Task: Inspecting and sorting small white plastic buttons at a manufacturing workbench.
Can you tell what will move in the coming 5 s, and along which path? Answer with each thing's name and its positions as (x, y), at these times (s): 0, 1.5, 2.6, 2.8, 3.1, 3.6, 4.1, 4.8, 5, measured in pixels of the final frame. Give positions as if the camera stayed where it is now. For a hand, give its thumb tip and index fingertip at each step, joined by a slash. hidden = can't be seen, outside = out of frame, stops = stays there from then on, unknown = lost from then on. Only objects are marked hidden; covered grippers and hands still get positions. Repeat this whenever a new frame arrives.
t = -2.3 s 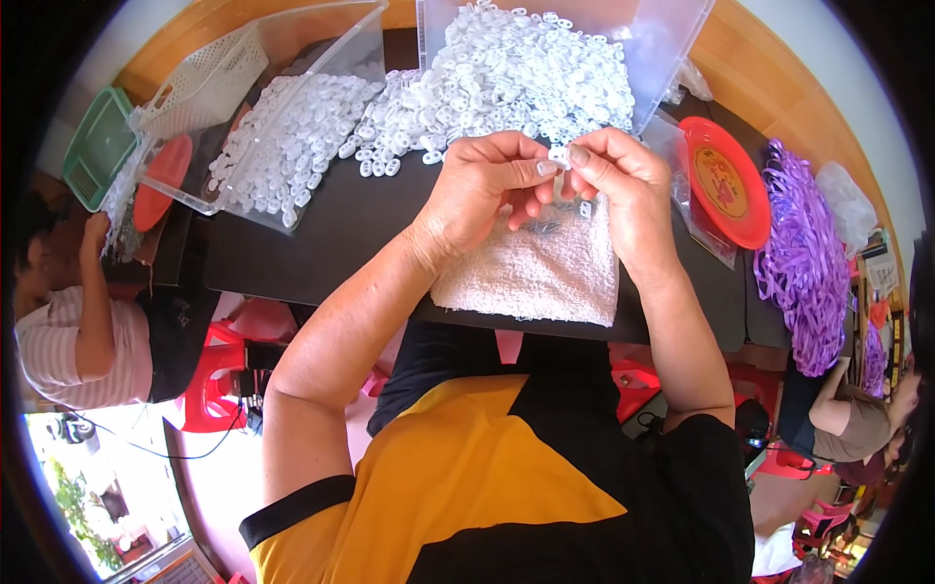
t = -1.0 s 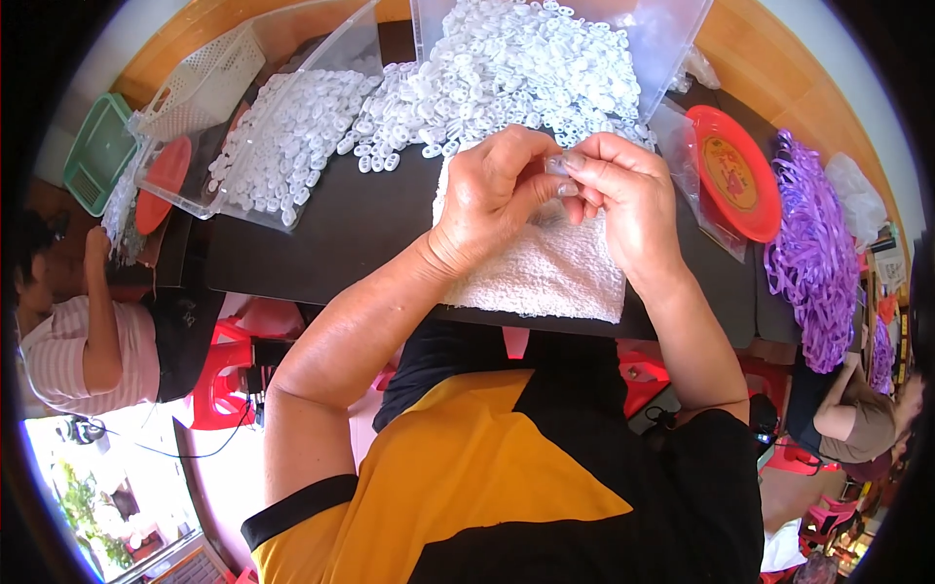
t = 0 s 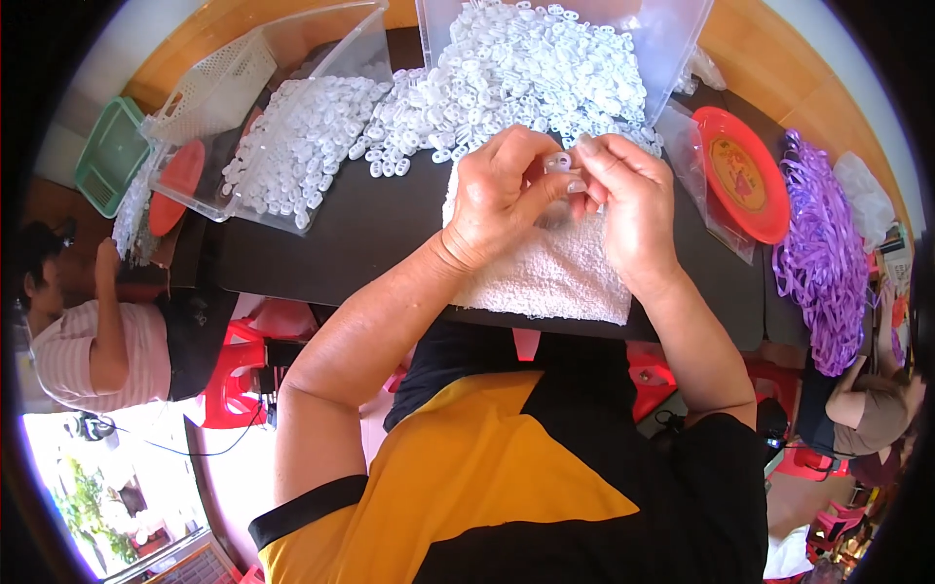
white oval two-hole plastic button: (560, 162) (564, 207) (527, 424) (519, 405) (510, 393) (512, 410) (527, 380) (498, 376) (492, 372)
left hand: (567, 184)/(552, 156) (548, 205)/(584, 204) (560, 384)/(579, 414) (531, 346)/(568, 383) (475, 310)/(573, 348) (458, 332)/(574, 347) (494, 373)/(528, 368) (488, 379)/(494, 380) (484, 373)/(489, 375)
right hand: (585, 144)/(574, 167) (604, 107)/(599, 130) (607, 403)/(602, 389) (588, 363)/(582, 354) (562, 391)/(555, 391) (528, 412)/(522, 410) (538, 381)/(539, 376) (508, 372)/(512, 371) (500, 377)/(501, 369)

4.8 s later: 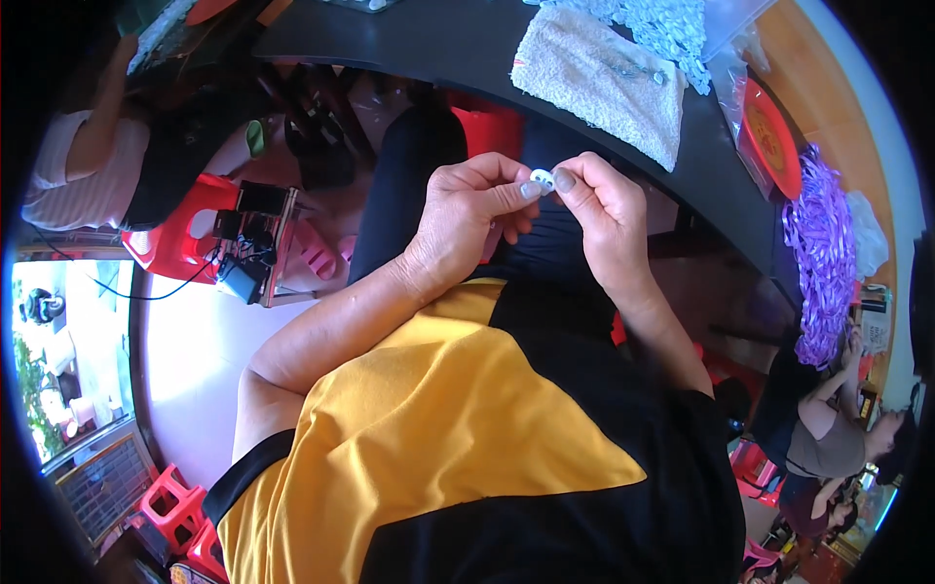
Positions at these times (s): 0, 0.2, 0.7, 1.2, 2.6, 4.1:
left hand: (532, 180)/(535, 187) (530, 172)/(531, 181) (538, 166)/(543, 176) (529, 160)/(540, 175) (528, 142)/(531, 166) (529, 144)/(535, 162)
right hand: (556, 176)/(558, 181) (549, 175)/(552, 169) (561, 184)/(562, 155) (545, 183)/(552, 156) (541, 174)/(548, 146) (543, 165)/(548, 145)

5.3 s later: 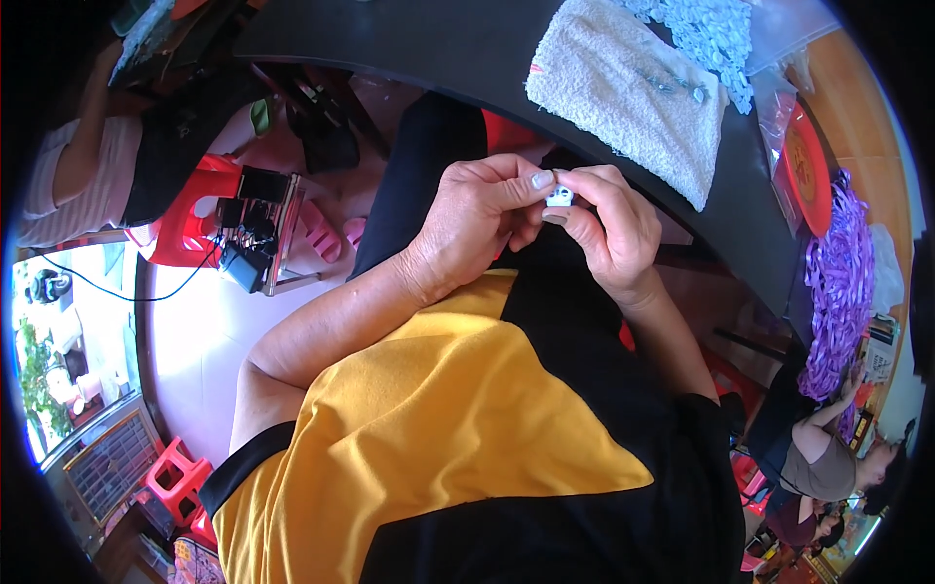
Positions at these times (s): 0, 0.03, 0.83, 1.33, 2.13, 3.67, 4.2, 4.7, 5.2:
white oval two-hole plastic button: (560, 196) (561, 197) (569, 203) (567, 197) (563, 204) (570, 191) (689, 200) hidden hidden
left hand: (546, 168)/(546, 194) (547, 169)/(546, 195) (552, 182)/(560, 202) (549, 182)/(558, 207) (547, 182)/(549, 196) (536, 170)/(552, 196) (564, 206)/(572, 220) (610, 235)/(615, 242) (660, 69)/(662, 81)
right hand: (552, 206)/(566, 174) (553, 206)/(567, 176) (557, 212)/(577, 186) (560, 207)/(576, 185) (555, 214)/(569, 186) (569, 207)/(578, 179) (712, 200)/(721, 192) (801, 46)/(800, 43) (769, 106)/(767, 101)

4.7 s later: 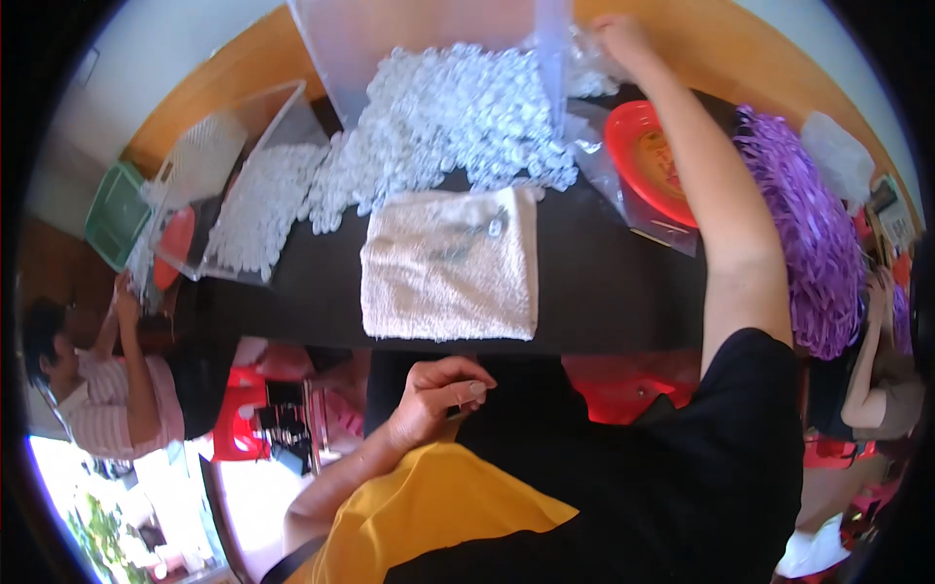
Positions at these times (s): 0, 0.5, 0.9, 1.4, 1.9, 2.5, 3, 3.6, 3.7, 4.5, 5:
small white plastic insert: (495, 228) (495, 228) (489, 221) (494, 222) (496, 227) (450, 248) (414, 250) hidden hidden hidden hidden
small white plastic insert: hidden hidden hidden hidden hidden hidden hidden hidden hidden (433, 199) (404, 182)
left hand: (479, 386)/(488, 387) (406, 271)/(418, 274) (413, 255)/(419, 249) (424, 256)/(428, 252) (426, 255)/(430, 249) (422, 260)/(425, 254) (410, 251)/(417, 254) (358, 221)/(372, 227) (375, 232)/(387, 235) (396, 251)/(402, 248) (391, 182)/(399, 188)
right hand: (602, 28)/(600, 24) (556, 168)/(554, 162) (508, 210)/(498, 207) (511, 219)/(503, 215) (509, 220)/(507, 216) (474, 240)/(474, 239) (433, 248)/(436, 249) (460, 218)/(456, 211) (452, 233)/(449, 228) (442, 201)/(430, 197) (422, 180)/(407, 169)

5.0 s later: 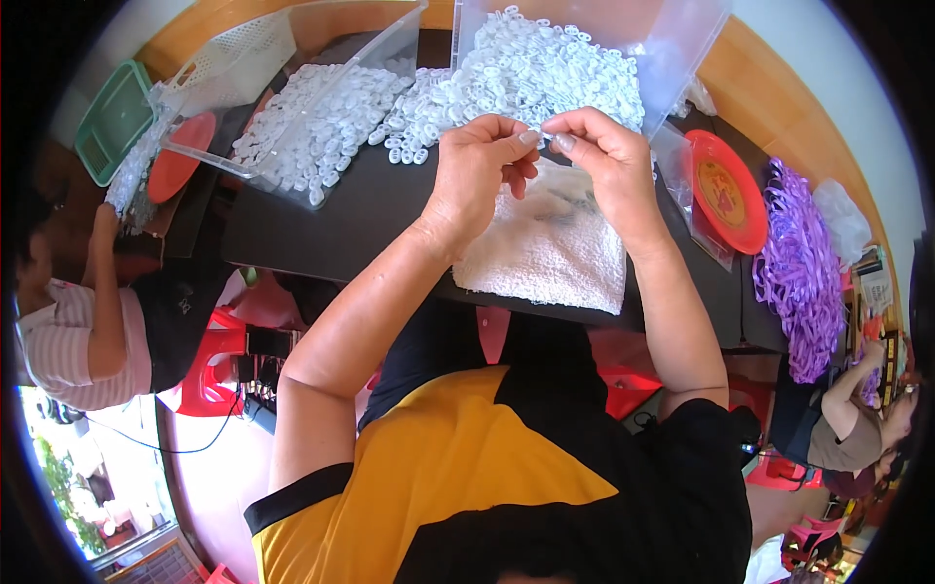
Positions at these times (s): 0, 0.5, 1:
left hand: (529, 133)/(531, 142) (533, 153)/(537, 160) (533, 154)/(535, 162)

